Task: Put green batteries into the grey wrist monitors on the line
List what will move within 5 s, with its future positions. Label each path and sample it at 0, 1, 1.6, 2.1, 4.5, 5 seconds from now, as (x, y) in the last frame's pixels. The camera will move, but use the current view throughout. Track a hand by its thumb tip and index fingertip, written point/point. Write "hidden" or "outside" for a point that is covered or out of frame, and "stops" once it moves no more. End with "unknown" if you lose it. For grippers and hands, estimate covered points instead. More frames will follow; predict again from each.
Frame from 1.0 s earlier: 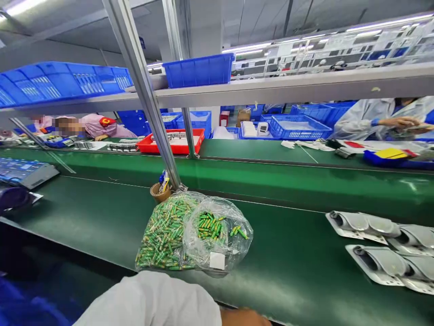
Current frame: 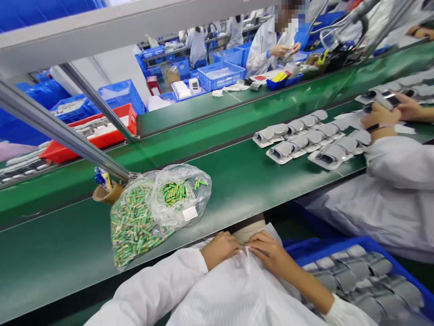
right hand: (249, 249)/(243, 251) (244, 256)/(239, 257) stops

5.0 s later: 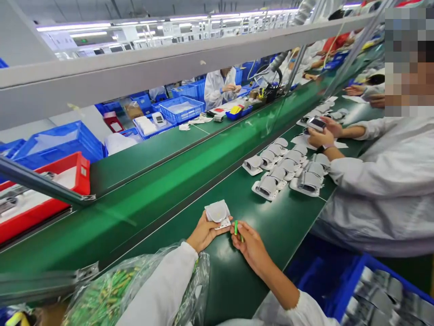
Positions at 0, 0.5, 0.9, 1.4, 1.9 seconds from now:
green batteries: (237, 230) (244, 227) (238, 228) (231, 234) (241, 222)
left hand: (224, 226)/(217, 204) (218, 233)/(215, 204) (220, 234)/(214, 205) (223, 230)/(213, 204) (226, 222)/(211, 205)
right hand: (237, 223)/(233, 227) (232, 224)/(233, 225) (228, 226)/(230, 223) (225, 232)/(223, 235) (240, 223)/(237, 214)

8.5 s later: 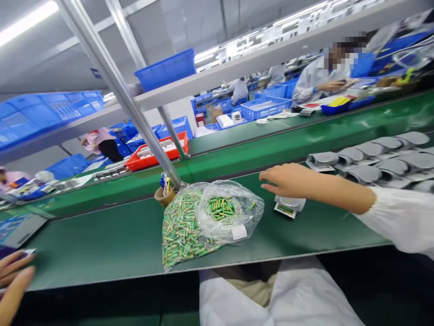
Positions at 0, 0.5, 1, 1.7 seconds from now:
grey wrist monitor: (290, 206) (281, 194) (388, 236) outside
right hand: (265, 188)/(264, 186) (274, 197)/(287, 187) (410, 238)/(380, 226) outside

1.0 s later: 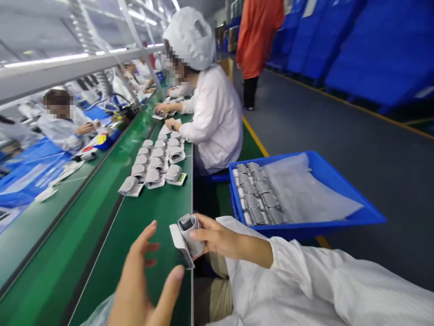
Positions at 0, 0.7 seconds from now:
grey wrist monitor: (187, 238) (256, 214)
left hand: (173, 262)/(155, 230) (219, 264)/(226, 236)
right hand: (188, 235)/(184, 227) (258, 209)/(256, 207)

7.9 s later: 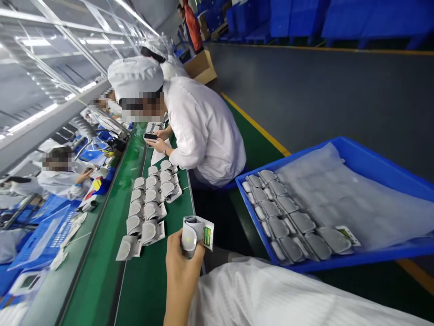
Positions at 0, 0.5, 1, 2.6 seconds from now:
grey wrist monitor: (195, 235) (227, 226) (335, 306) hidden
small metal tool: hidden hidden (310, 234) (240, 272)
left hand: (196, 240)/(186, 231) (241, 230)/(218, 229) (329, 317)/(307, 295) unknown

